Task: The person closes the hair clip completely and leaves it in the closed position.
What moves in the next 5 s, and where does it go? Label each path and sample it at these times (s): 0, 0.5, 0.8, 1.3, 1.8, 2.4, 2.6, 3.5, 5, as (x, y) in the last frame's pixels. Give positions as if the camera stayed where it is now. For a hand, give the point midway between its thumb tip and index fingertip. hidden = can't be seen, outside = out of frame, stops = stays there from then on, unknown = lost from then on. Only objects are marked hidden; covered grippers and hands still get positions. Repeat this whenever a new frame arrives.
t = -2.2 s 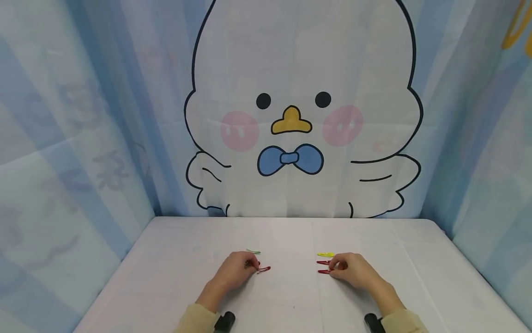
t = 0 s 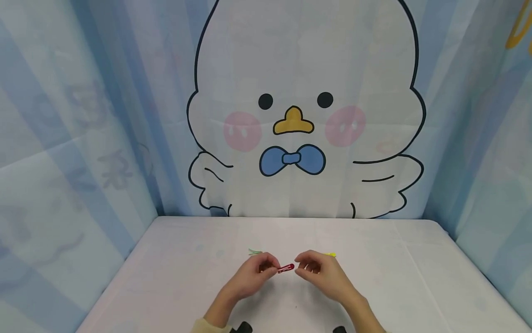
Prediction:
red snap hair clip: (285, 268) (287, 272) (287, 272) (287, 272) (286, 271) (284, 269) (284, 268) (285, 270) (315, 260)
left hand: (280, 267) (283, 269) (283, 268) (284, 270) (282, 269) (281, 267) (280, 264) (278, 264) (247, 253)
right hand: (297, 265) (293, 268) (294, 269) (294, 269) (292, 270) (292, 268) (289, 267) (289, 269) (319, 260)

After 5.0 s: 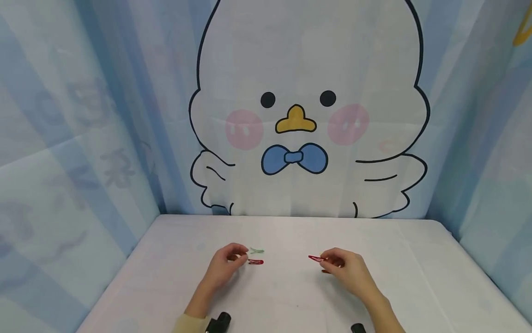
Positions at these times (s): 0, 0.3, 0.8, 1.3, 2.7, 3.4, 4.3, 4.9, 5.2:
red snap hair clip: (317, 259) (323, 263) (329, 271) (328, 280) (332, 279) stops
red snap hair clip: (256, 262) (256, 262) (256, 262) (255, 262) (260, 253) (264, 257) (272, 257) (282, 263) (283, 262)
left hand: (249, 252) (251, 255) (252, 257) (253, 259) (256, 253) (259, 256) (268, 255) (278, 261) (281, 263)
right hand: (321, 260) (328, 266) (333, 272) (334, 278) (337, 267) (327, 259) (300, 258) (288, 264) (291, 264)

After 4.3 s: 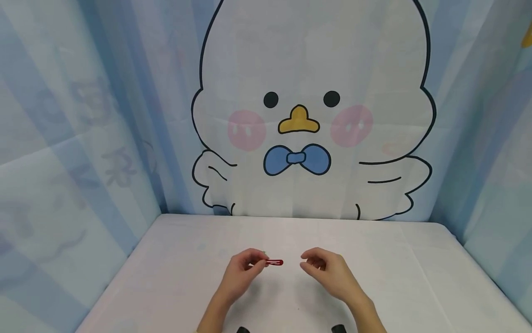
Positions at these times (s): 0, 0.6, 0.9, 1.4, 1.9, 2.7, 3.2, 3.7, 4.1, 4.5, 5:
red snap hair clip: (274, 262) (284, 268) (287, 267) (285, 267) (285, 266) (283, 266) (287, 264) (298, 256) (304, 247) (312, 241) (321, 238)
left hand: (269, 257) (280, 263) (283, 265) (282, 265) (281, 265) (277, 261) (261, 249) (252, 244) stops
right hand: (302, 260) (290, 267) (292, 266) (292, 267) (289, 265) (290, 268) (294, 265) (304, 258) (309, 250) (316, 243) (326, 240)

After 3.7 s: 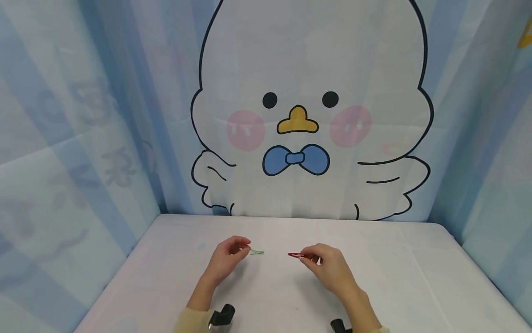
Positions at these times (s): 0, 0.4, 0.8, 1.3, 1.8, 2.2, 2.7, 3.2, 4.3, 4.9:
red snap hair clip: (297, 255) (301, 247) (310, 241) (319, 238) (325, 241) (327, 240) (328, 240) (329, 246) (327, 250) (328, 250)
light green snap hair clip: (257, 253) (257, 253) (257, 253) (257, 253) (257, 253) (258, 251) (254, 244) (257, 241) (265, 245) (270, 249)
left hand: (251, 244) (250, 245) (250, 245) (251, 245) (252, 248) (254, 249) (251, 243) (253, 240) (260, 242) (265, 247)
right hand: (303, 257) (307, 250) (315, 242) (324, 240) (329, 242) stops

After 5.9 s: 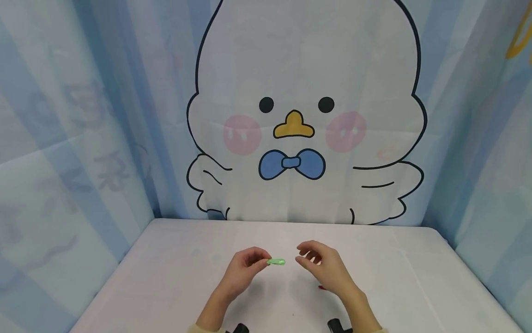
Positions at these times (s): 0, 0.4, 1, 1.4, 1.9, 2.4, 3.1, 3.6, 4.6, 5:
light green snap hair clip: (277, 262) (278, 265) (281, 267) (283, 267) (282, 270) (283, 270) (284, 268) (282, 267) (290, 261) (293, 254)
left hand: (271, 257) (272, 260) (278, 262) (280, 265) (279, 266) (279, 268) (279, 264) (281, 264) (273, 256) (268, 251)
right hand: (298, 253) (290, 258) (287, 264) (289, 265) (289, 269) (288, 268) (287, 269) (288, 268) (295, 262) (298, 256)

